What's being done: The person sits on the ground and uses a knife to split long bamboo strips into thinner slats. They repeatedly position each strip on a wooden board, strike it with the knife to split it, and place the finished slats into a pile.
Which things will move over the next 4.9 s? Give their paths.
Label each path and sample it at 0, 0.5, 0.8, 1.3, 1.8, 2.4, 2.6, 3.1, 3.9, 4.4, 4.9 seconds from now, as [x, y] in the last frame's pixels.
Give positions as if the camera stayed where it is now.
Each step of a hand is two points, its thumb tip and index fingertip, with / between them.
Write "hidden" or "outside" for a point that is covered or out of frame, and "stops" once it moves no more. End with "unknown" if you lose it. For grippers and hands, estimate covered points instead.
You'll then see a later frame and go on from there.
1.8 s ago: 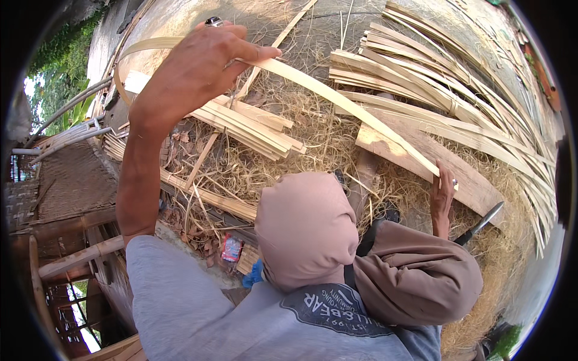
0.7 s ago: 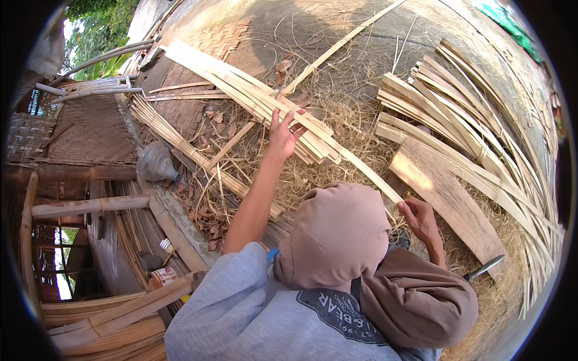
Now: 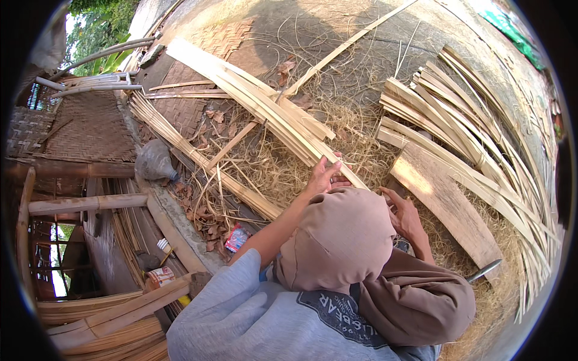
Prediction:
long pale bamboo strip: [274, 110] [254, 100] hidden hidden hidden hidden hidden hidden hidden hidden hidden
black-handled knife: [480, 273] [480, 273] [481, 277] [475, 277] [471, 280] [448, 335] [443, 336] [483, 255] [486, 276] [482, 267] [487, 257]
long pale bamboo strip: hidden hidden [492, 189] [492, 189] [496, 188] [511, 187] [513, 184] [482, 242] [483, 243] [477, 238] [483, 241]
left hand: [340, 163]/[338, 155] [258, 100]/[246, 101] [378, 118]/[379, 111] [391, 136]/[400, 132] [391, 137]/[398, 129] [409, 94]/[417, 86] [439, 99]/[434, 85] [384, 200]/[395, 187] [384, 195]/[386, 186] [358, 185]/[346, 181] [382, 198]/[369, 190]
right hand: [380, 202]/[383, 194] [432, 215]/[432, 210] [463, 281]/[472, 289] [450, 281]/[457, 288] [450, 279]/[452, 284] [453, 333]/[448, 328] [444, 337]/[440, 331] [466, 260]/[463, 270] [474, 276]/[462, 286] [472, 267]/[459, 278] [469, 255]/[461, 268]

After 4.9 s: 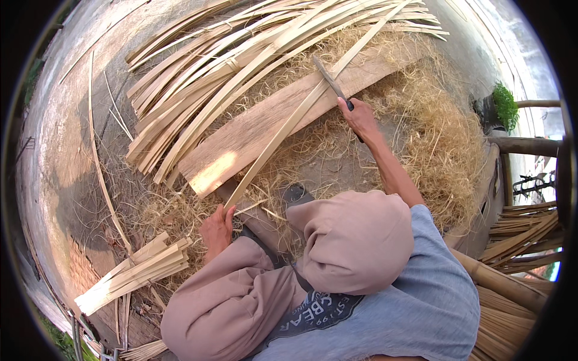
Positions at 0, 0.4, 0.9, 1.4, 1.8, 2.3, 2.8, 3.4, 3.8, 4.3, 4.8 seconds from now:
black-handled knife: [338, 91] [356, 87] [372, 89] [357, 92] [258, 188] [272, 172] [343, 96] [282, 148] [300, 130] [365, 89] [326, 100]
long pale bamboo strip: [316, 93] [304, 110] [308, 106] [312, 98] [303, 99] [308, 93] [313, 94] [308, 94] [309, 96] [292, 118] [300, 104]
left hand: [232, 206]/[223, 216] [216, 238]/[207, 237] [222, 222]/[215, 208] [227, 209]/[227, 203] [230, 197]/[231, 208] [230, 199]/[230, 210] [233, 202]/[231, 211] [232, 192]/[233, 216] [223, 203]/[223, 227] [192, 240]/[195, 255] [217, 200]/[217, 219]
right hand: [334, 105]/[347, 116] [356, 94]/[366, 109] [363, 96]/[368, 113] [355, 99]/[363, 114] [275, 196]/[290, 189] [294, 173]/[310, 173] [342, 109]/[353, 119] [295, 164]/[310, 167] [321, 132]/[336, 139] [361, 94]/[367, 113] [332, 116]/[344, 126]

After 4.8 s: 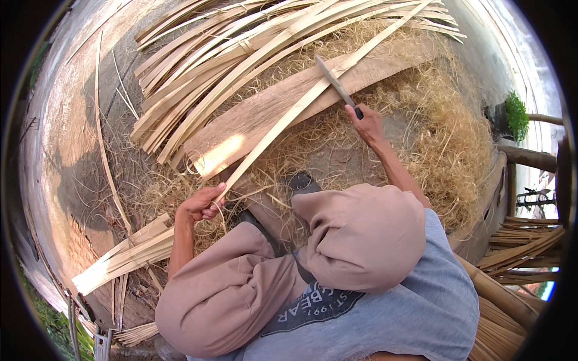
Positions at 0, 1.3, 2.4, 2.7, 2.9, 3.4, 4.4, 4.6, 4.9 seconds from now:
black-handled knife: [341, 90] [405, 84] [273, 166] [286, 142] [310, 110] [294, 128] [276, 142] [254, 179] [301, 121]
long pale bamboo strip: [315, 92] [335, 84] [324, 79] stops
left hand: [222, 183]/[220, 202] [244, 172]/[235, 180] [298, 84]/[277, 88] [329, 82]/[318, 76] [334, 72]/[327, 69] [336, 70]/[332, 72] [337, 69]/[331, 71] [342, 71]/[326, 62] [345, 107]/[326, 65]
right hand: [347, 108]/[358, 119] [390, 87]/[394, 106] [298, 177]/[300, 185] [304, 166]/[301, 170] [309, 140]/[312, 143] [292, 169]/[292, 159] [282, 182]/[280, 174] [276, 188]/[276, 180] [306, 155]/[306, 162]

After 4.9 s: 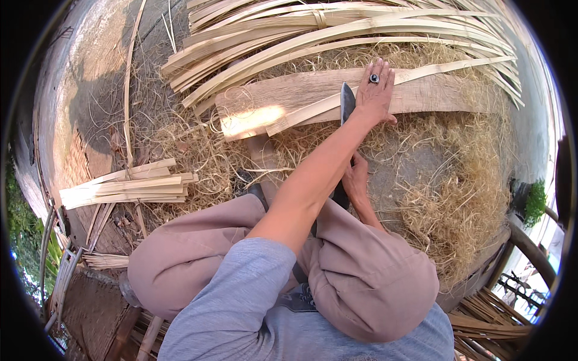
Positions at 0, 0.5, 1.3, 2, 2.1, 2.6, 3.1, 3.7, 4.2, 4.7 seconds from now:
black-handled knife: [347, 117] [343, 123] [297, 152] [281, 171] [305, 142] [332, 124] [303, 139] [297, 145] [343, 125] [313, 132]
long pale bamboo strip: [384, 81] hidden hidden hidden [387, 82] [378, 77] [375, 80] [375, 84] [370, 77] [374, 77]
right hand: [338, 153]/[335, 159] [321, 170]/[323, 159] [310, 175]/[312, 160] [308, 172]/[308, 166] [318, 169]/[317, 166] [339, 155]/[336, 163] [308, 168]/[311, 152] [298, 168]/[303, 154] [330, 148]/[330, 150] [325, 157]/[321, 164]

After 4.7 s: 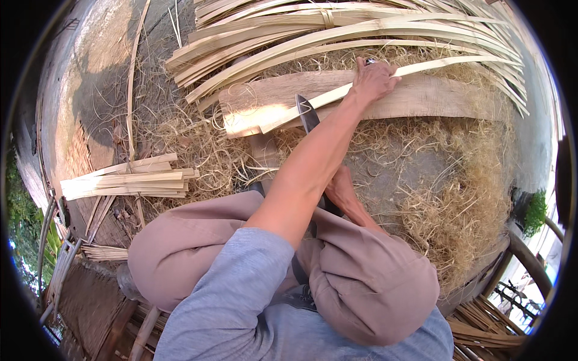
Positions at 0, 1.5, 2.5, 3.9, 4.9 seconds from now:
black-handled knife: [314, 132] [316, 140] [419, 137] [303, 153] [419, 117]
long pale bamboo strip: [377, 78] [388, 85] [400, 76] [393, 92] [356, 91]
left hand: [400, 80]/[395, 72] [391, 81]/[393, 81] [278, 120]/[265, 109] [270, 140]/[274, 143] [268, 138]/[275, 136]
right hand: [326, 157]/[322, 164] [304, 159]/[311, 154] [404, 144]/[412, 136] [330, 170]/[342, 168] [411, 127]/[417, 137]

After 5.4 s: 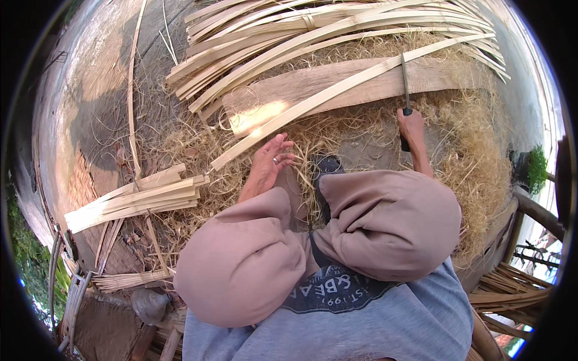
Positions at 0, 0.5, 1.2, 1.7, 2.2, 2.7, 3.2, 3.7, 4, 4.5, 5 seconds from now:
black-handled knife: [406, 97] [407, 99] [395, 101] [409, 93] [401, 97] [433, 95] [391, 93] [442, 93] [304, 135] [363, 99] [443, 99]
long pale bamboo strip: [346, 85] [346, 85] [357, 79] [331, 101] [337, 101] [341, 99] [346, 98] [341, 101] hidden hidden hidden
left hand: [279, 138]/[284, 138] [276, 155]/[280, 156] [278, 150]/[271, 122] [212, 203]/[200, 177] [248, 171]/[247, 156] [232, 185]/[228, 168] [268, 152]/[270, 141] [226, 184]/[228, 179] unknown
right hand: [399, 109]/[404, 118] [399, 109]/[403, 119] [385, 112]/[388, 123] [403, 109]/[409, 116] [390, 122]/[400, 126] [420, 105]/[425, 115] [385, 117]/[394, 120] [429, 98]/[433, 108] [334, 149]/[343, 143] [377, 127]/[385, 129] [425, 106]/[431, 113]

